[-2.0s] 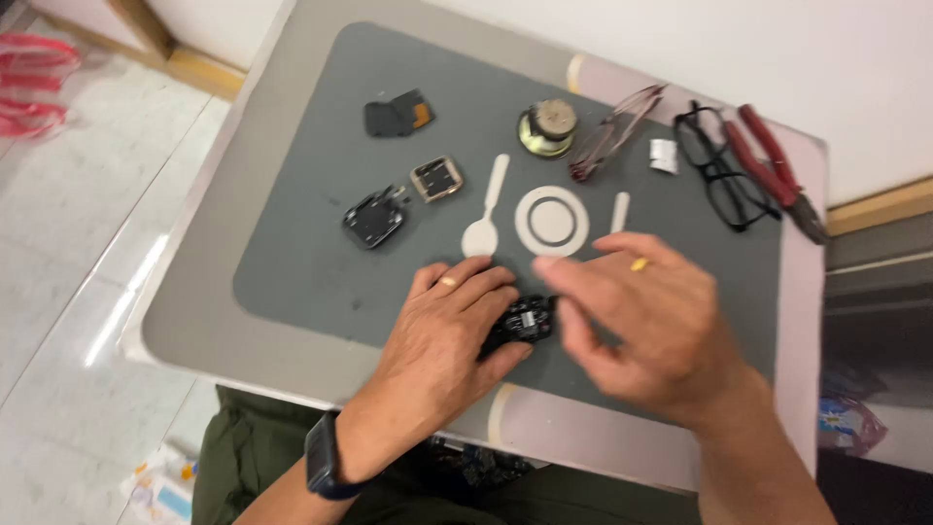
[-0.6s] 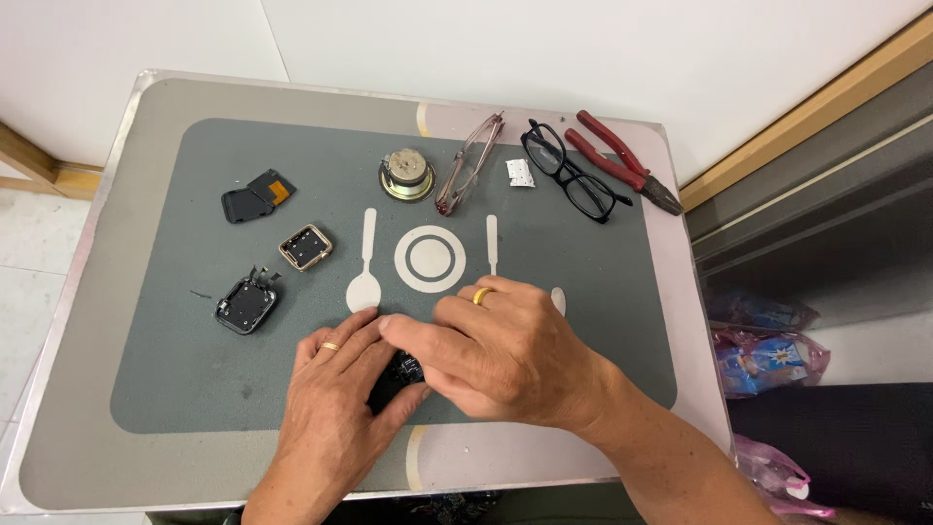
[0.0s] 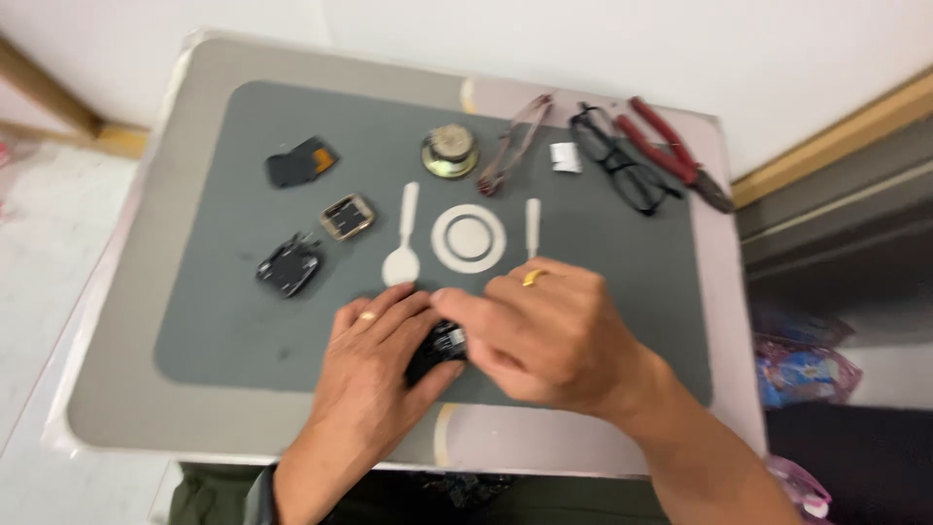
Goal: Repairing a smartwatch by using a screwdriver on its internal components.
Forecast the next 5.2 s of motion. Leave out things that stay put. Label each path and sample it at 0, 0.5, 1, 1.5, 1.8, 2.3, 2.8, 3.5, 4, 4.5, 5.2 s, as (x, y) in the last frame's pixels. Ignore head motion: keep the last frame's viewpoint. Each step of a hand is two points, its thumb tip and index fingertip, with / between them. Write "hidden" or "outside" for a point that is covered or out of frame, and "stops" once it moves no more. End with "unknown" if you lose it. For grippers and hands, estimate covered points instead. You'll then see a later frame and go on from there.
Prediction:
right hand: (479, 306)/(439, 296) (485, 292)/(444, 292) (466, 299)/(446, 284) (476, 299)/(443, 283) (470, 297)/(444, 284) (464, 303)/(446, 284) (457, 311)/(450, 293) (450, 306)/(452, 292) (471, 289)/(439, 291) (481, 294)/(438, 294) (467, 304)/(435, 297)

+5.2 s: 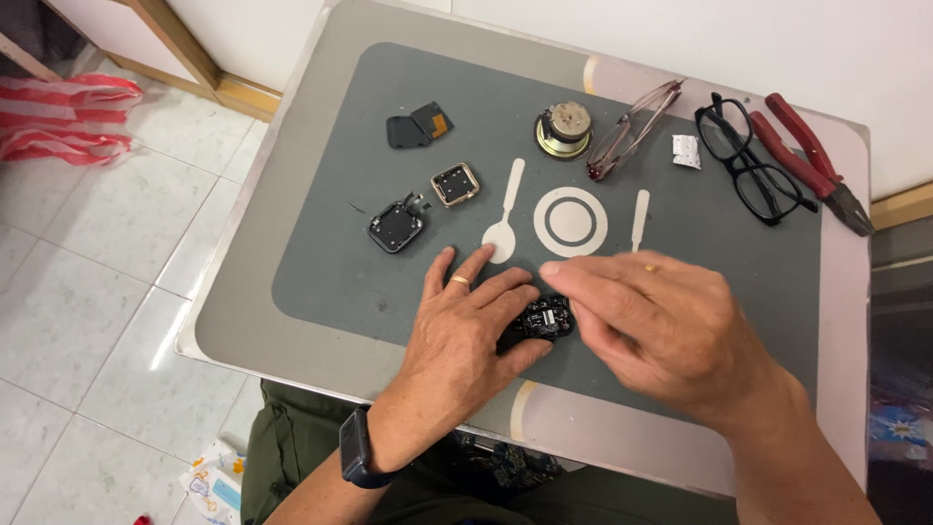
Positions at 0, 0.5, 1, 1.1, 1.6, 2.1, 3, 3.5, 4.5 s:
right hand: (581, 287)/(558, 273) (565, 289)/(573, 259) (589, 286)/(559, 270) (584, 279)/(562, 271) (566, 291)/(577, 273) (601, 288)/(560, 274) (581, 292)/(557, 272) (579, 287)/(573, 266) (577, 288)/(586, 268)

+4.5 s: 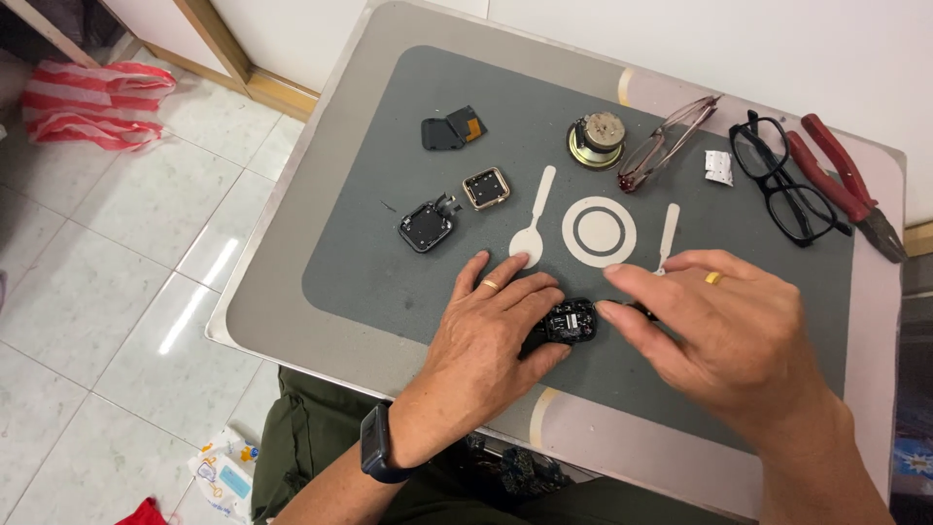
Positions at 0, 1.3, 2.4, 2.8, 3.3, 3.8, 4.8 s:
small black screwdriver: (639, 311) (602, 313) hidden hidden (625, 309) hidden hidden
right hand: (607, 298)/(618, 277) (621, 305)/(587, 287) (615, 306)/(590, 282) (607, 296)/(599, 272) (599, 299)/(608, 268) (617, 290)/(598, 270) (608, 291)/(608, 268)

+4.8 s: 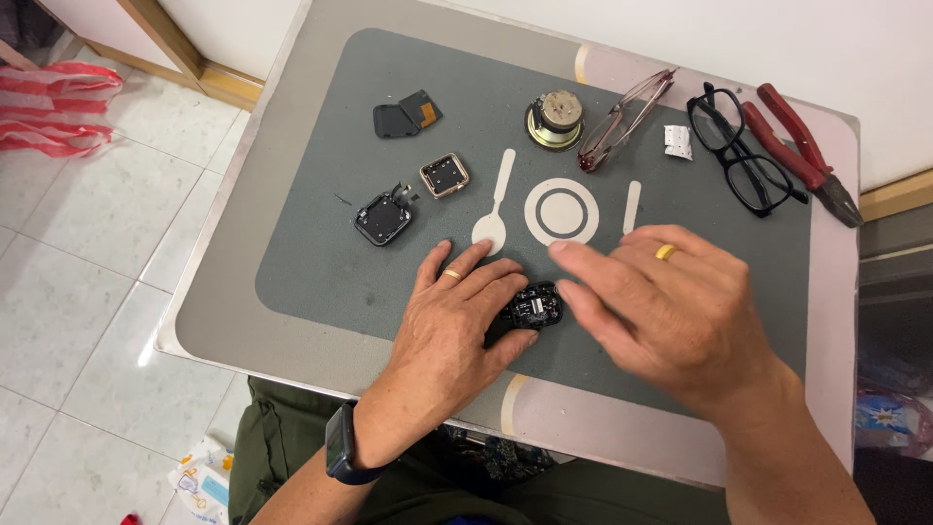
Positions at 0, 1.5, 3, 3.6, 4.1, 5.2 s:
small black screwdriver: hidden hidden hidden (602, 289) hidden (572, 290)
right hand: (564, 273)/(562, 250) (569, 281)/(544, 264) (580, 267)/(560, 250) (565, 268)/(571, 250) (579, 284)/(548, 267) (590, 277)/(556, 267)

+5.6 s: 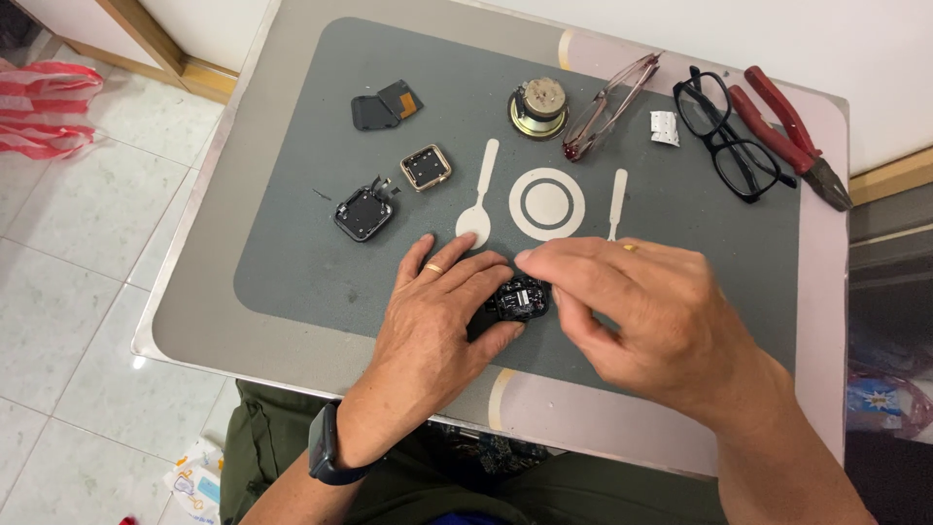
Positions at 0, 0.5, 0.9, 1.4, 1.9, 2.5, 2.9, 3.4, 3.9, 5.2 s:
right hand: (565, 273)/(532, 262) (546, 270)/(551, 251) (559, 264)/(541, 251) (563, 277)/(525, 268) (559, 258)/(551, 254) (564, 261)/(535, 248) (549, 267)/(545, 251) (562, 265)/(535, 250) (548, 267)/(541, 254) (537, 261)/(548, 243)

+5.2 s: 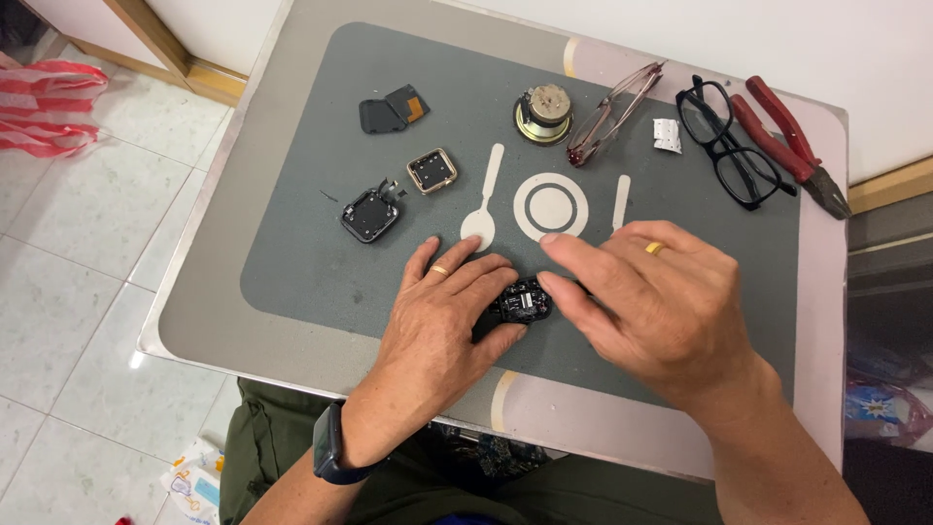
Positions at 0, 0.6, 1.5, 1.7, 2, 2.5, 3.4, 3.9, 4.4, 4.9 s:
small black screwdriver: hidden hidden hidden (570, 286) (570, 285) hidden hidden hidden hidden (728, 241)
left hand: (521, 330)/(514, 277) (521, 331)/(515, 276) (523, 330)/(514, 280) (521, 331)/(514, 278) (522, 330)/(515, 277) (522, 331)/(514, 278) (521, 334)/(514, 281) (522, 331)/(514, 278) (522, 331)/(513, 281) (403, 142)/(401, 106)
right hand: (543, 264)/(555, 247) (565, 254)/(543, 244) (569, 261)/(538, 249) (546, 272)/(544, 243) (544, 273)/(543, 240) (565, 258)/(542, 246) (575, 267)/(535, 247) (549, 267)/(547, 245) (596, 279)/(564, 267) (748, 180)/(761, 137)

